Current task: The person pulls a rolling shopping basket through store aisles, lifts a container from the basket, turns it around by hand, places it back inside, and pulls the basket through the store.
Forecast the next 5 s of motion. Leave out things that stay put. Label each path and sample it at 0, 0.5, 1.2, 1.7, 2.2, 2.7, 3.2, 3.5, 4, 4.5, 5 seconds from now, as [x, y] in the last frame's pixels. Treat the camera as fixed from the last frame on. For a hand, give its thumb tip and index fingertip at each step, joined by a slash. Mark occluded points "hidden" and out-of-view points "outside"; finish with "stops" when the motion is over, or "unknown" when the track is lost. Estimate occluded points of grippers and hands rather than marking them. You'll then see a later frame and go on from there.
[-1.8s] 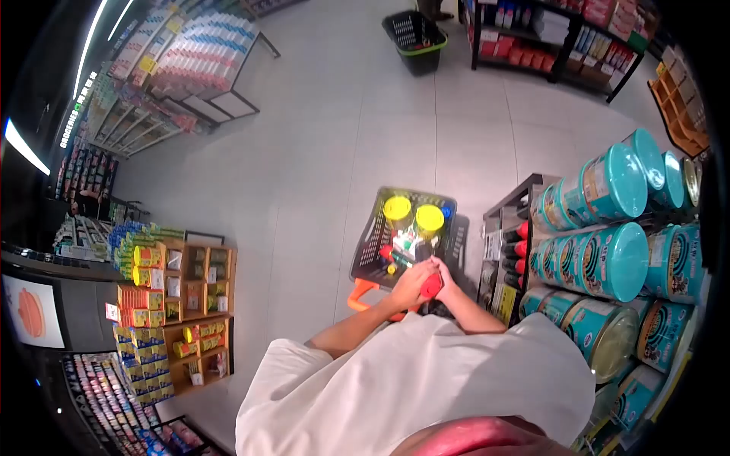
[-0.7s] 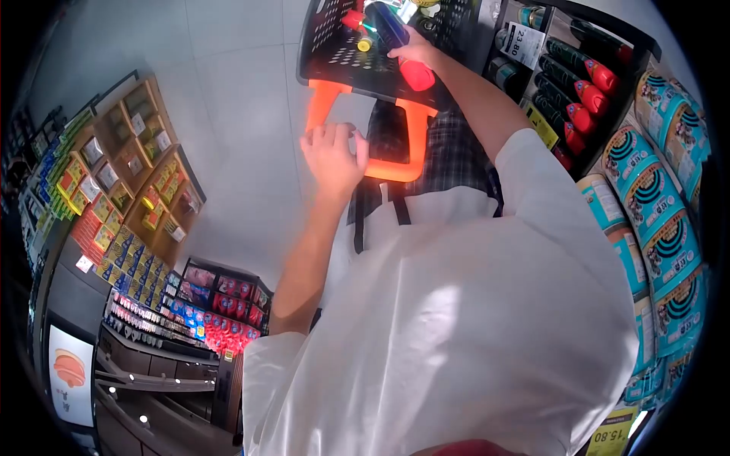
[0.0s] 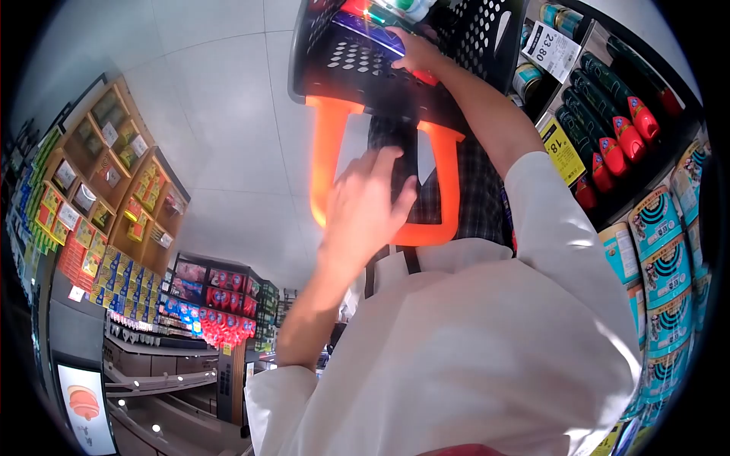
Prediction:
black rolling shopping basket with orange handle: [401, 63] [401, 63] [401, 63] [377, 219] [424, 229] [426, 194] [354, 165] [390, 160] [482, 145] [551, 109] [563, 58]
blue spray can with red cap: [386, 43] [391, 61] [396, 46] outside stops
left hand: [407, 179]/[396, 156] [384, 60]/[394, 34] [383, 50]/[384, 42] [396, 257]/[382, 240] [405, 229]/[400, 216] [400, 231]/[394, 210] [406, 203]/[402, 185] [416, 201]/[411, 185] [439, 196]/[430, 180] [459, 225]/[438, 189] [409, 213]/[393, 169]
right hand: [396, 65]/[388, 31] [397, 65]/[395, 49] [422, 63]/[422, 49] [409, 204]/[408, 196] [416, 226]/[428, 212] [418, 220]/[435, 212] [414, 191]/[432, 171] [434, 171]/[448, 151] [481, 179]/[493, 163] [445, 206]/[455, 180] [416, 182]/[425, 166]

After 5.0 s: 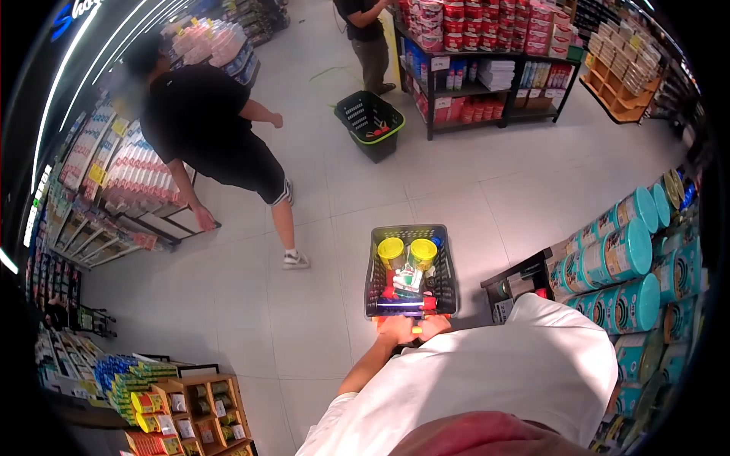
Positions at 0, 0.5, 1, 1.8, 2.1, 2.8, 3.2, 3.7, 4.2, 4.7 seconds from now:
black rolling shopping basket with orange handle: [411, 272] [407, 243] [424, 212] [456, 182] [463, 167] [481, 172] [490, 174] [513, 171] [527, 167] [545, 154]
left hand: [415, 334]/[407, 326] [400, 298]/[397, 288] [396, 263]/[393, 259] [417, 213]/[418, 207] [429, 195]/[434, 189] [442, 168]/[445, 177] [448, 168]/[454, 177] [468, 156]/[470, 166] [497, 156]/[487, 163] [519, 154]/[507, 157]
right hand: [422, 334]/[424, 330] [405, 304]/[413, 303] [398, 270]/[404, 269] [416, 223]/[423, 226] [433, 208]/[439, 211] [472, 217]/[466, 205] [460, 194]/[462, 196] [487, 184]/[480, 187] [505, 201]/[502, 195] [540, 191]/[535, 191]

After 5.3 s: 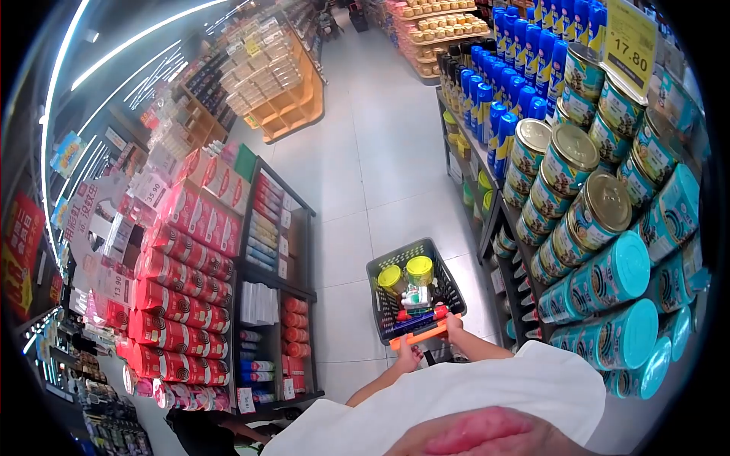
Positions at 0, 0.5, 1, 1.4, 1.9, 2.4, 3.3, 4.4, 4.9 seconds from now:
black rolling shopping basket with orange handle: [415, 292] [399, 263] [376, 236] [364, 213] [358, 188] [341, 162] [344, 126] [357, 84] [376, 72]
left hand: [404, 334]/[413, 342] [391, 304]/[402, 308] [387, 272]/[400, 275] [369, 244]/[376, 251] [350, 210]/[356, 215] [334, 189]/[339, 195] [327, 145]/[332, 150] [343, 92]/[344, 99] [350, 94]/[351, 92]
right hand: [446, 312]/[442, 318] [422, 293]/[416, 310] [406, 256]/[401, 272] [391, 229]/[386, 246] [372, 208]/[373, 220] [348, 175]/[353, 177] [347, 145]/[351, 142] [347, 98]/[352, 99] [360, 82]/[362, 84]

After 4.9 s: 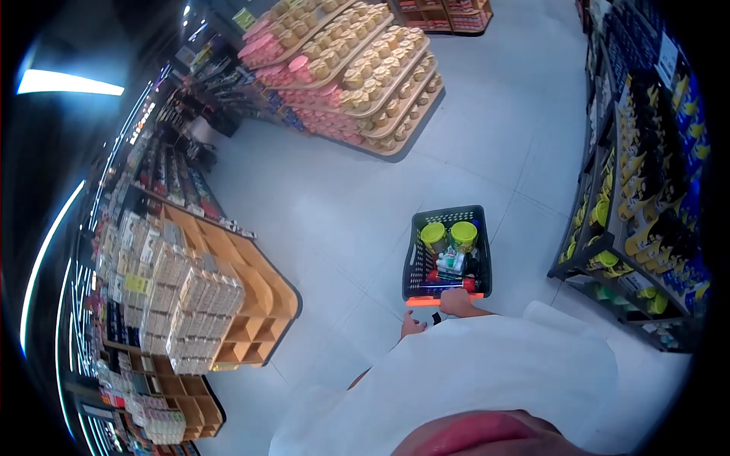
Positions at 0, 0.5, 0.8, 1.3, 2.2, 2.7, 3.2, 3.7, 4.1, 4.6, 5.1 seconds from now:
black rolling shopping basket with orange handle: [448, 254] [455, 202] [452, 175] [459, 130] [493, 84] [500, 72] [507, 65] [516, 63] [521, 53] stops
left hand: [421, 322]/[413, 313] [432, 242]/[434, 245] [435, 203]/[434, 209] [392, 43]/[394, 42] outside outside [464, 9]/[463, 8] [442, 109]/[438, 113] [506, 52]/[506, 51] [510, 62]/[508, 59] [481, 93]/[477, 95]
right hand: [445, 305]/[448, 303] [440, 249]/[443, 247] [439, 214]/[442, 212] [451, 154]/[456, 155] [479, 97]/[482, 101] [492, 83]/[496, 86] [500, 77]/[504, 79] [515, 75]/[519, 77] [524, 68]/[528, 70] [540, 80]/[545, 80] [548, 127]/[550, 130]

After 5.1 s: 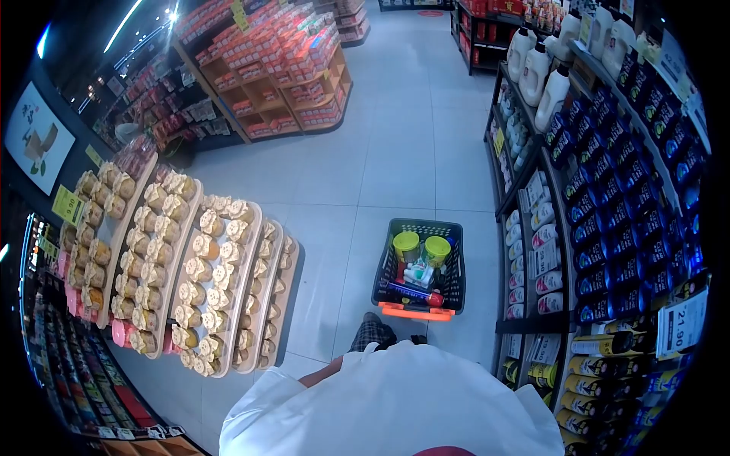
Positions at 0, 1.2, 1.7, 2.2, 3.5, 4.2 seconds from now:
left hand: [353, 363]/[347, 363] [382, 322]/[371, 302] [399, 339]/[397, 307] [401, 339]/[399, 307] [408, 343]/[406, 311] [403, 337]/[406, 312]
right hand: [457, 363]/[461, 361] [459, 326]/[480, 304] [436, 341]/[455, 312] [424, 346]/[434, 312] [422, 346]/[428, 314] [415, 342]/[416, 316]

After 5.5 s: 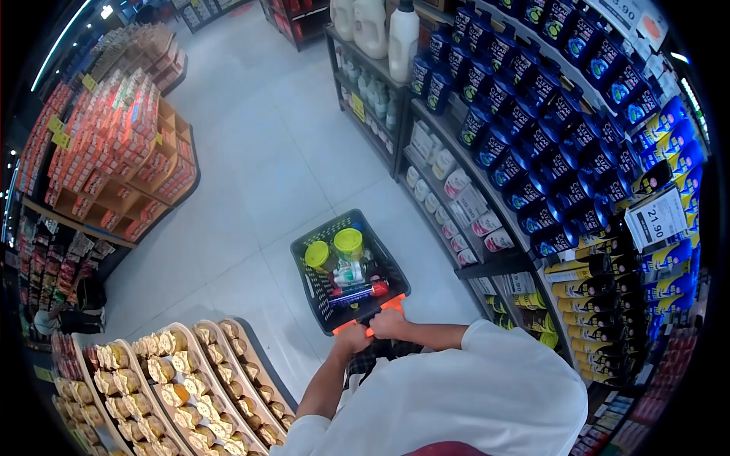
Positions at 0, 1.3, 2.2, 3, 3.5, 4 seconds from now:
black rolling shopping basket with orange handle: [349, 271] [280, 183] [265, 125] [241, 94] [255, 76] [258, 62]
left hand: [371, 338]/[363, 336] [308, 235]/[304, 236] [273, 170]/[271, 172] [254, 120]/[254, 123] [255, 104]/[254, 109] [250, 90]/[248, 93]
right hand: [378, 331]/[381, 328] [316, 233]/[321, 227] [279, 167]/[283, 164] [262, 120]/[266, 116] [261, 103]/[264, 102] [254, 88]/[257, 86]

